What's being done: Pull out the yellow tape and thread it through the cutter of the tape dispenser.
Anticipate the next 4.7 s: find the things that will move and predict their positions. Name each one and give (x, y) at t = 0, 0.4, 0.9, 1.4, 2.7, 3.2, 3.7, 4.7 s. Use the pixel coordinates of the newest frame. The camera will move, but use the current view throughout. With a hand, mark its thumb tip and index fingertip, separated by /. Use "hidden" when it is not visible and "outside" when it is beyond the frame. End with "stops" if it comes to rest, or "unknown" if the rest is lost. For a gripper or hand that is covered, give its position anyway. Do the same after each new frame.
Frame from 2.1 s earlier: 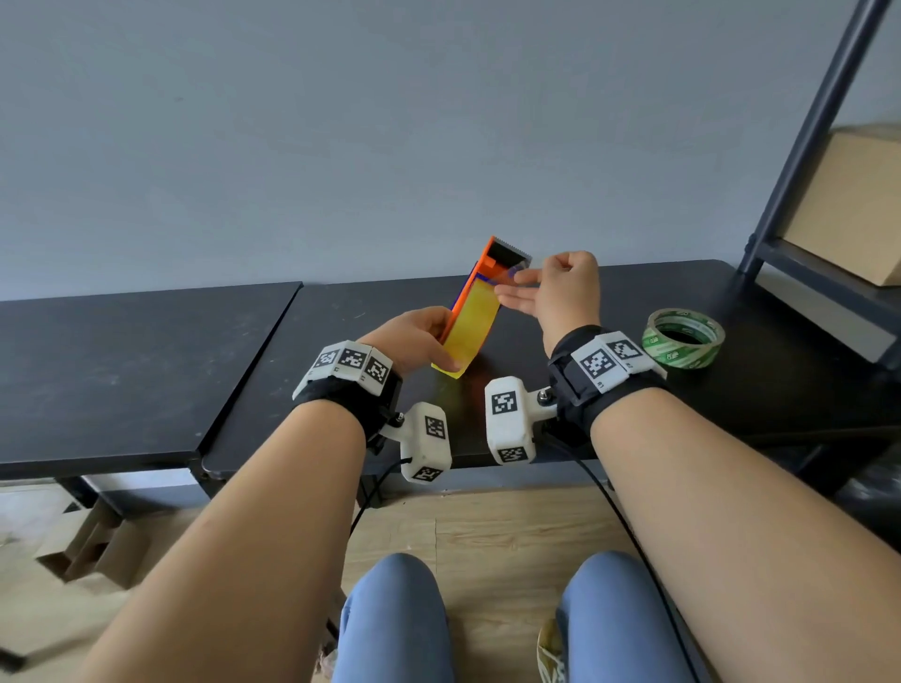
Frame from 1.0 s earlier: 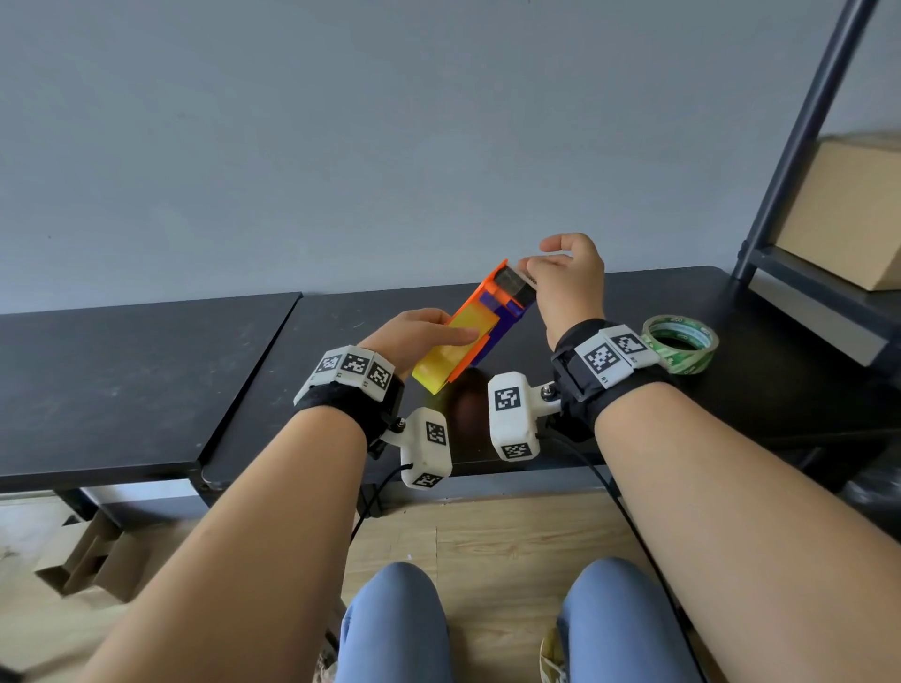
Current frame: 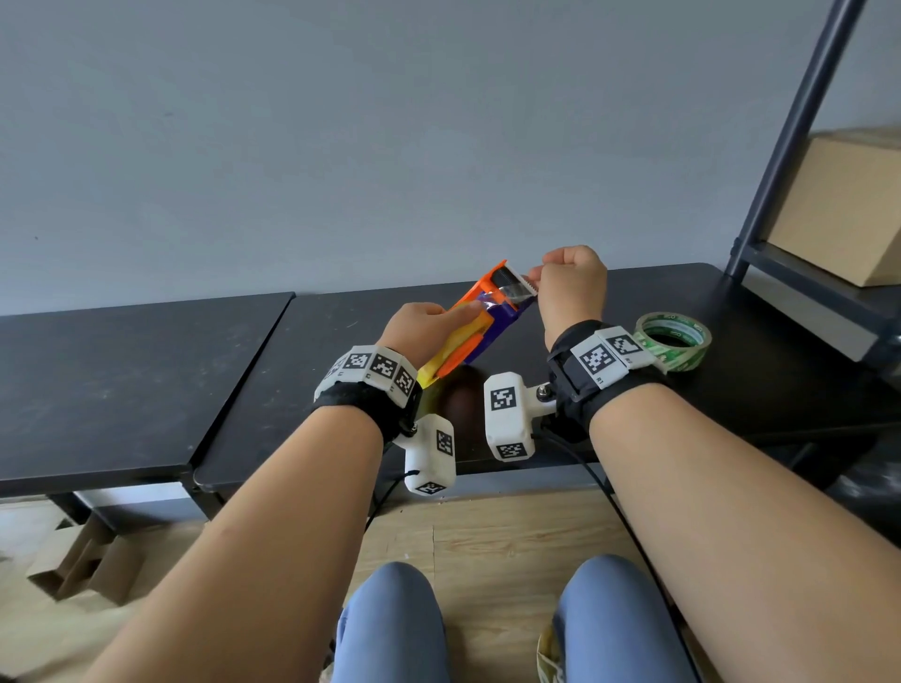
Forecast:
left hand: (478, 298)/(461, 325) (478, 296)/(456, 334) (459, 294)/(453, 315) (460, 296)/(454, 311) (455, 291)/(457, 300) (428, 268)/(452, 258) (423, 242)/(426, 265) (405, 259)/(402, 287)
right hand: (556, 276)/(545, 257) (533, 262)/(534, 251) (519, 274)/(516, 259) (513, 288)/(497, 291) (516, 357)/(496, 346) (495, 335)/(497, 331) (472, 316)/(472, 330) (457, 301)/(473, 331)

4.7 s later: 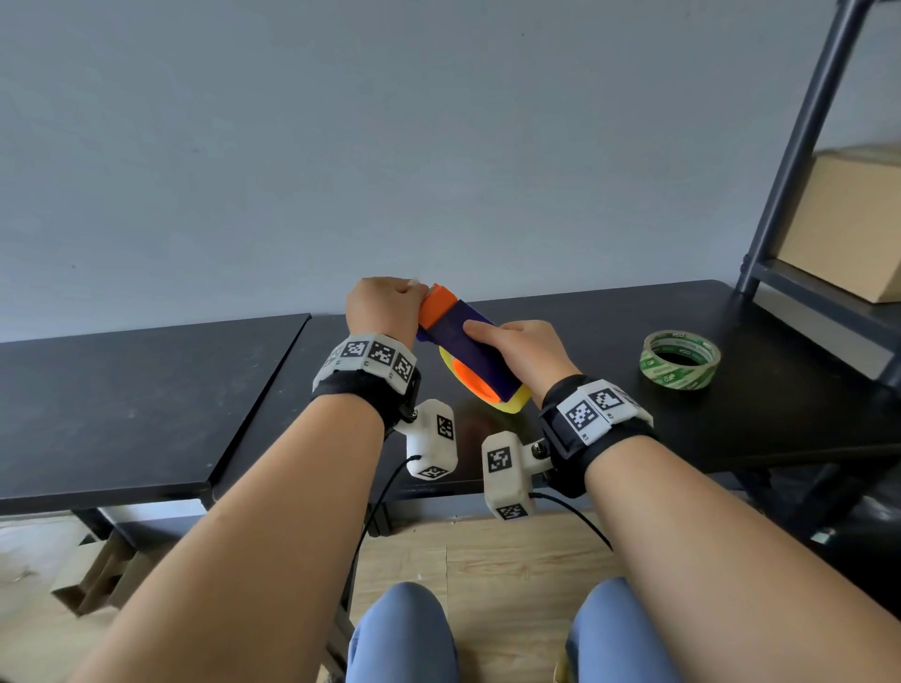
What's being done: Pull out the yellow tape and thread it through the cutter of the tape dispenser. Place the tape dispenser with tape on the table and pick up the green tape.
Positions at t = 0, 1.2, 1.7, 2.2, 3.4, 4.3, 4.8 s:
green tape roll: (680, 359) (680, 359) (680, 359) (680, 359) (680, 359) (676, 359) (646, 359)
small translucent piece of tape: hidden hidden hidden (397, 313) (604, 337) hidden hidden
left hand: (415, 284)/(411, 310) (403, 290)/(408, 299) (386, 272)/(395, 291) (382, 298)/(398, 311) (541, 327)/(542, 346) (645, 376)/(671, 361) (599, 353)/(613, 333)
right hand: (464, 324)/(481, 352) (453, 316)/(483, 344) (475, 315)/(495, 339) (465, 359)/(467, 357) (619, 330)/(635, 351) (689, 357)/(702, 371) (662, 360)/(656, 343)

